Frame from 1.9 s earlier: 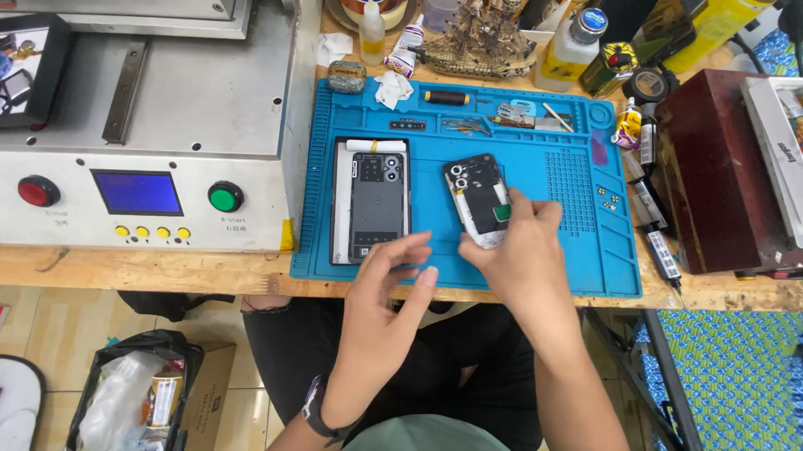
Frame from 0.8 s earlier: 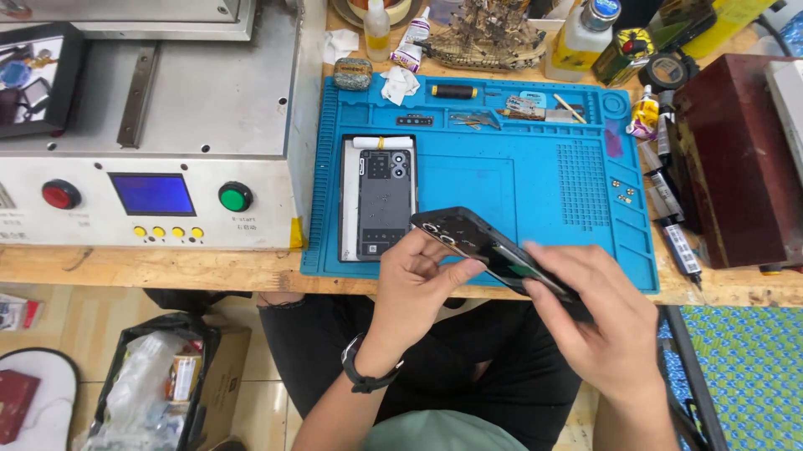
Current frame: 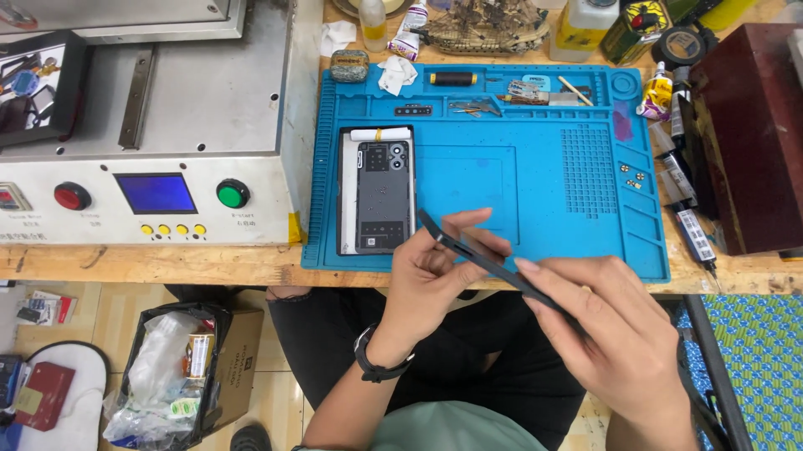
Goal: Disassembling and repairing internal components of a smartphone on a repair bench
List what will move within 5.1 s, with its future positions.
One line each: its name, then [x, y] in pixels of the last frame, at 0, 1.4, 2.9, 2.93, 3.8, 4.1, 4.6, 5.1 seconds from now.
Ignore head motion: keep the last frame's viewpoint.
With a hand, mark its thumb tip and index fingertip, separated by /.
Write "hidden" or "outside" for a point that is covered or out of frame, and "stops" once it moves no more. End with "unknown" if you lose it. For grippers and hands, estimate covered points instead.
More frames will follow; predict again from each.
black smartphone with back cover removed: [499, 272] [481, 157] [487, 158] [487, 158] [487, 160] [488, 161] [491, 171] [491, 193]
left hand: [488, 264]/[488, 216] [511, 172]/[500, 93] [511, 179]/[500, 94] [511, 179]/[501, 94] [516, 178]/[509, 103] [516, 180]/[510, 102] [523, 182]/[525, 118] [512, 225]/[528, 131]
right hand: [529, 294]/[526, 263] [507, 229]/[501, 218] [502, 229]/[501, 217] [502, 229]/[500, 217] [503, 228]/[502, 221] [503, 226]/[502, 222] [503, 218]/[515, 173] [505, 220]/[507, 201]

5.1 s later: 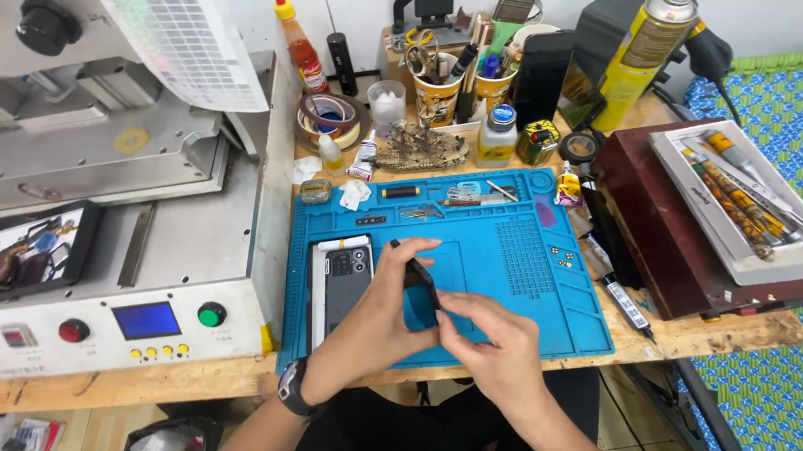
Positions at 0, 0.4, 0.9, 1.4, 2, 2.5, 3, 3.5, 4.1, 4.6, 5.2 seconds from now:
black smartphone with back cover removed: [423, 296] [426, 306] [429, 313] [434, 315] [432, 317] [452, 309] [457, 298] [452, 295] [439, 280] [439, 278] [422, 293]
left hand: [444, 322]/[439, 246] [448, 332]/[446, 263] [451, 339]/[451, 279] [451, 343]/[454, 282] [451, 348]/[446, 272] [438, 332]/[457, 260] [428, 290]/[471, 263] [438, 277]/[464, 266] [448, 278]/[465, 268] [453, 286]/[473, 277] [437, 327]/[413, 240]
right hand: [442, 316]/[439, 301] [445, 324]/[440, 299] [448, 333]/[449, 318] [463, 344]/[459, 320] [451, 319]/[442, 318] [488, 329]/[486, 314] [494, 331]/[496, 302] [490, 327]/[493, 298] [487, 329]/[490, 313] [480, 339]/[478, 316] [466, 347]/[464, 332]

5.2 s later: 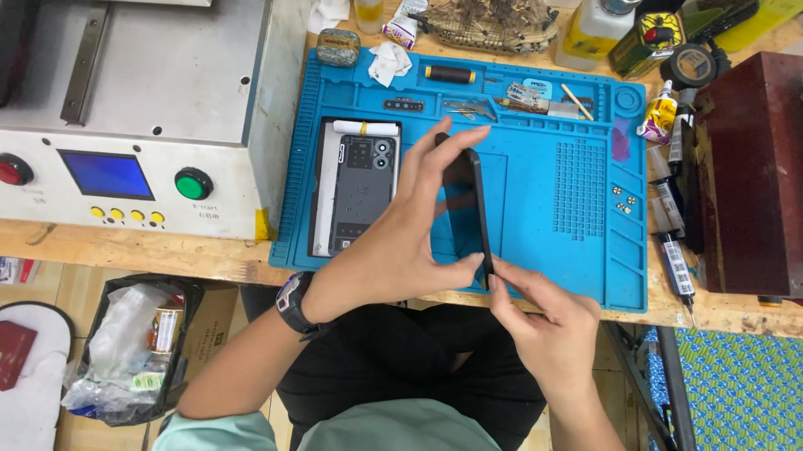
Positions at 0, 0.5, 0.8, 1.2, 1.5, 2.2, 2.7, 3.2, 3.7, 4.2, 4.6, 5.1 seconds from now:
black smartphone with back cover removed: [465, 209] [461, 216] [460, 213] [458, 216] [461, 218] [497, 237] [525, 254] [532, 255] [528, 247] [508, 234] [503, 229] [491, 214]
left hand: [484, 257]/[486, 137] [500, 276]/[482, 155] [496, 261]/[475, 156] [496, 262]/[472, 161] [496, 266]/[475, 165] [509, 284]/[496, 182] [505, 299]/[539, 204] [478, 268]/[545, 166] [469, 213]/[563, 182] [487, 191]/[555, 183] [486, 188]/[554, 186] [498, 195]/[554, 194]
right hand: [495, 280]/[498, 263] [481, 268]/[508, 214] [478, 257]/[507, 197] [477, 242]/[502, 197] [480, 243]/[519, 173] [522, 253]/[530, 237] [561, 270]/[564, 234] [596, 306]/[597, 230] [570, 278]/[593, 234] [544, 279]/[559, 251] [542, 272]/[549, 255] [521, 277]/[526, 260]

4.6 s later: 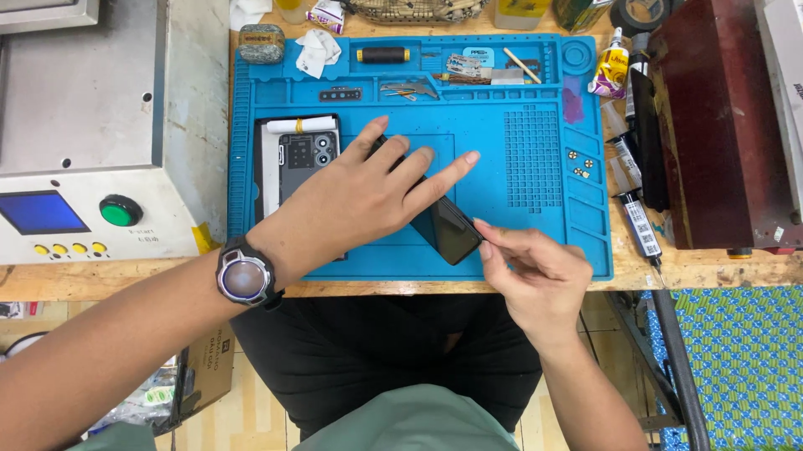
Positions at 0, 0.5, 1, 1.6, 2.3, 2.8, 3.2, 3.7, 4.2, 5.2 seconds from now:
black smartphone with back cover removed: [432, 208] [419, 194] [416, 185] [386, 208] [376, 228] [373, 221] [361, 227] [364, 255] [370, 261] [353, 273]
left hand: [407, 167]/[472, 156] [421, 173]/[473, 164] [425, 180]/[487, 184] [385, 225]/[390, 137] [382, 245]/[376, 175] [394, 256]/[392, 191] [373, 255]/[374, 200] [341, 311]/[340, 278] [373, 321]/[329, 295] [346, 332]/[306, 317]
right hand: [480, 247]/[485, 229] [463, 256]/[466, 236] [459, 264]/[453, 231] [433, 275]/[430, 258] [408, 258]/[410, 235] [409, 252]/[415, 221] [390, 255]/[402, 224] [479, 289]/[480, 266] [395, 310]/[381, 277] [359, 329]/[352, 297]

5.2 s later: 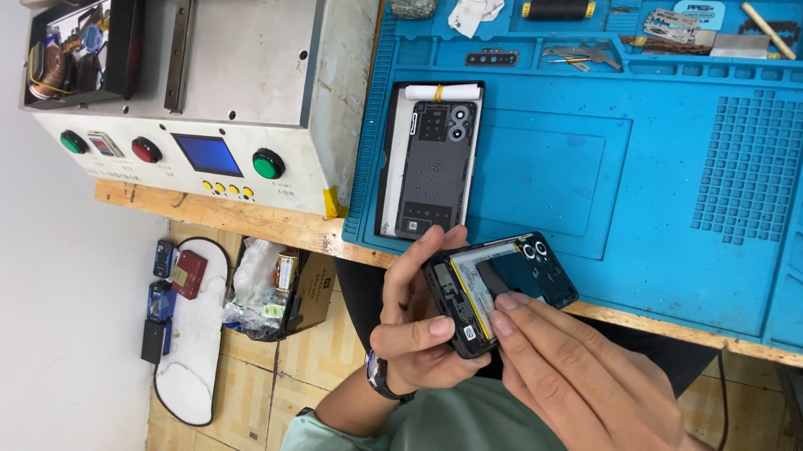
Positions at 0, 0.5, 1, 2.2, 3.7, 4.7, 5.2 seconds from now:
black smartphone with back cover removed: [499, 289] [500, 285] [501, 278] [513, 277] [601, 283] [595, 282] [592, 270]
left hand: [480, 354]/[441, 328] [475, 348]/[459, 316] [474, 333]/[438, 301] [499, 336]/[452, 299] [611, 438]/[648, 408] [595, 431]/[638, 408] [593, 417]/[638, 394]
right hand: [494, 353]/[494, 318] [506, 332]/[511, 305] [572, 304]/[572, 288] [546, 306]/[548, 286] [635, 330]/[618, 298] [635, 342]/[608, 309] [629, 324]/[607, 288]

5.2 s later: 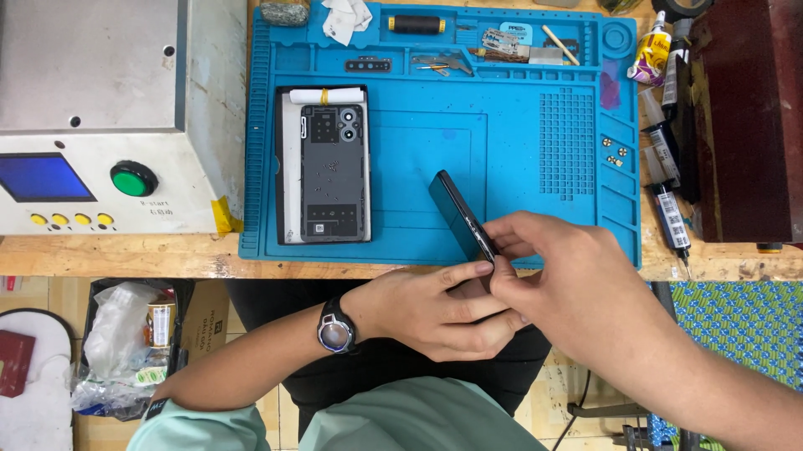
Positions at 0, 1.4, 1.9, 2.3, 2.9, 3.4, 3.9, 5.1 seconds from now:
black smartphone with back cover removed: [467, 229] [474, 159] [470, 146] [464, 117] [463, 143] [422, 108] [452, 106] [415, 124]
left hand: [489, 349]/[516, 320] [507, 266]/[498, 260] [469, 212]/[492, 195] [479, 128]/[446, 21] [462, 179]/[449, 56] [420, 161]/[387, 44] [451, 167]/[470, 70] [433, 176]/[368, 4]
right hand: [500, 265]/[480, 242] [509, 178]/[486, 163] [498, 165]/[483, 145] [489, 164]/[481, 127] [477, 202]/[482, 168] [558, 187]/[553, 170] [489, 171]/[503, 121] [455, 160]/[462, 108]

